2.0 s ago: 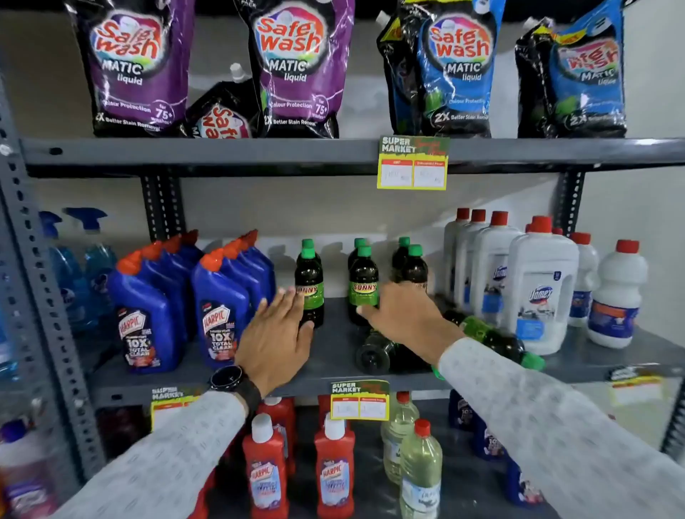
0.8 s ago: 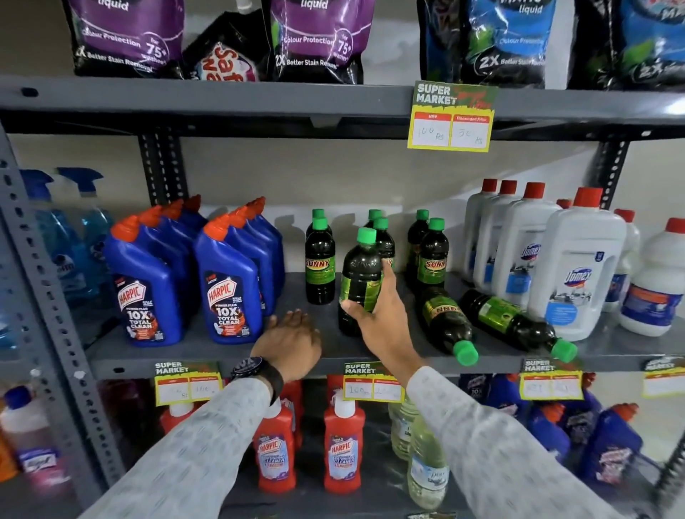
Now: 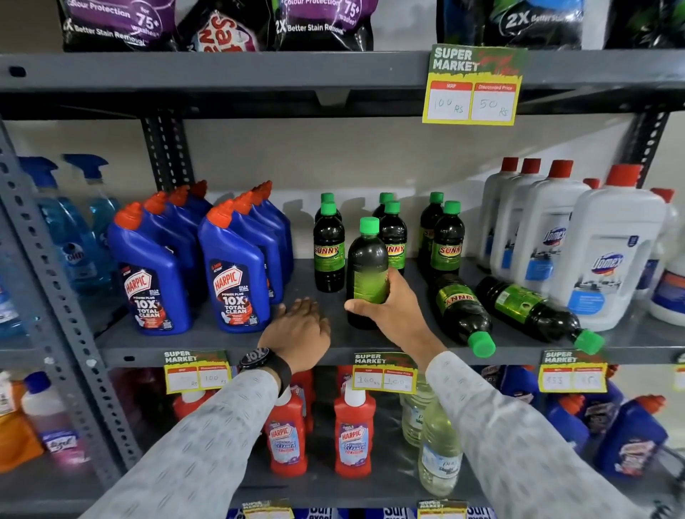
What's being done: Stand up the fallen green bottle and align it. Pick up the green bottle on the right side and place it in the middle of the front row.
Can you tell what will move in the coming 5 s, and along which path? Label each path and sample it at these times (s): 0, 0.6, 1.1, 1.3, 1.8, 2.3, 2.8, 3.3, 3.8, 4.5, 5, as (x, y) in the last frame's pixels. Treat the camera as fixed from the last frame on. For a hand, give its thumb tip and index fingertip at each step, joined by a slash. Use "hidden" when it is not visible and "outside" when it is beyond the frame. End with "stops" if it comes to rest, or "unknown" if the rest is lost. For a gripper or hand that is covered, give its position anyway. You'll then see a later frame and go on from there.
dark Sunny bottle with green cap: (460, 311) (460, 311) (460, 311) (460, 311) (460, 311) (460, 311) (470, 295) (433, 271) (429, 277) stops
right hand: (343, 304)/(366, 275) (354, 306)/(368, 269) (344, 309)/(377, 271) (346, 308)/(371, 269) (346, 299)/(376, 266) (442, 300)/(482, 283) (469, 298)/(497, 297) (421, 234)/(451, 230) (408, 242)/(432, 240) (413, 307)/(429, 280) (407, 311)/(424, 282)

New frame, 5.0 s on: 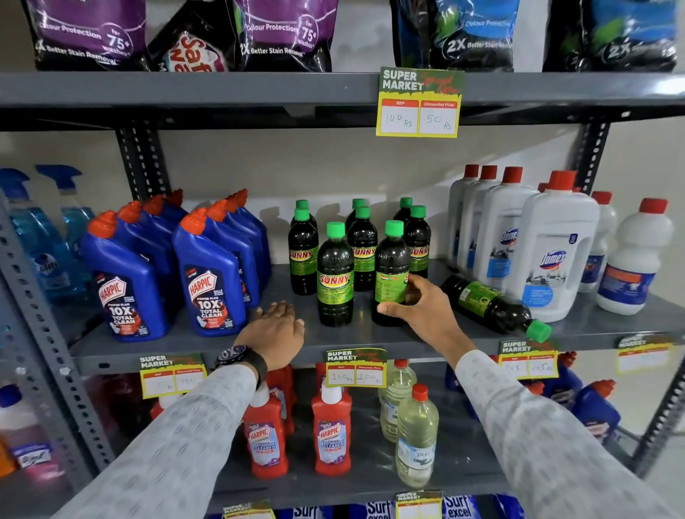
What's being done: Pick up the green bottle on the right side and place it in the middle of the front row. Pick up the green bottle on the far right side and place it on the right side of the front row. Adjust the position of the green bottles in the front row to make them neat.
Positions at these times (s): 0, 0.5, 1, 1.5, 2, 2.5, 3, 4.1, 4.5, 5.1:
dark Sunny bottle with green cap: (492, 306) (492, 306) (492, 306) (492, 306) (489, 306) (454, 265) (441, 278) (446, 276) stops
left hand: (297, 319)/(289, 304) (298, 319)/(289, 304) (298, 320)/(289, 304) (319, 316)/(311, 309) (310, 320)/(301, 309) (307, 319)/(301, 309) (308, 319)/(302, 304) (309, 319)/(301, 303) (309, 319)/(301, 304) (303, 308)/(302, 293)
right hand: (376, 309)/(392, 282) (376, 310)/(392, 285) (377, 311)/(400, 282) (462, 285)/(473, 261) (521, 315)/(533, 322) (456, 220)/(476, 220) (428, 227)/(455, 225) (428, 306)/(449, 282) (428, 307)/(455, 281) (430, 303)/(450, 299)

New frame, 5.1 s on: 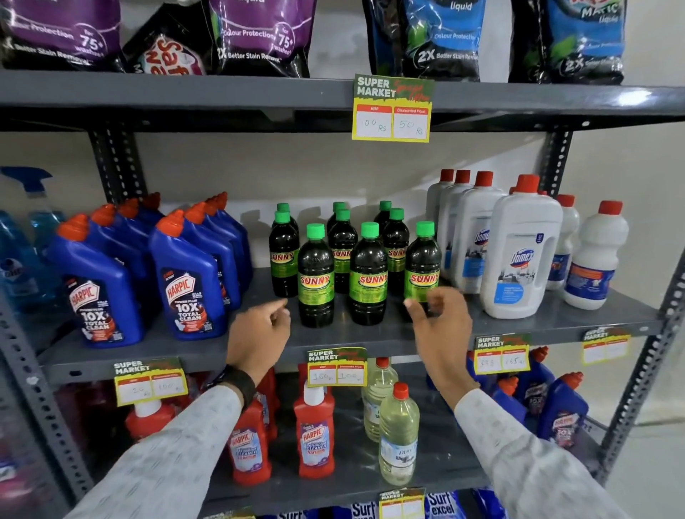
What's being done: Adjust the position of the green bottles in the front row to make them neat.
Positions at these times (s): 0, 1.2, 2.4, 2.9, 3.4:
dark Sunny bottle with green cap: (316, 279) (286, 284) stops
dark Sunny bottle with green cap: (368, 277) (348, 282) stops
left hand: (284, 309)/(283, 295) (296, 324)/(279, 287) (273, 332)/(263, 325) stops
right hand: (408, 302)/(427, 297) (343, 319)/(365, 287) (410, 311)/(432, 280) stops

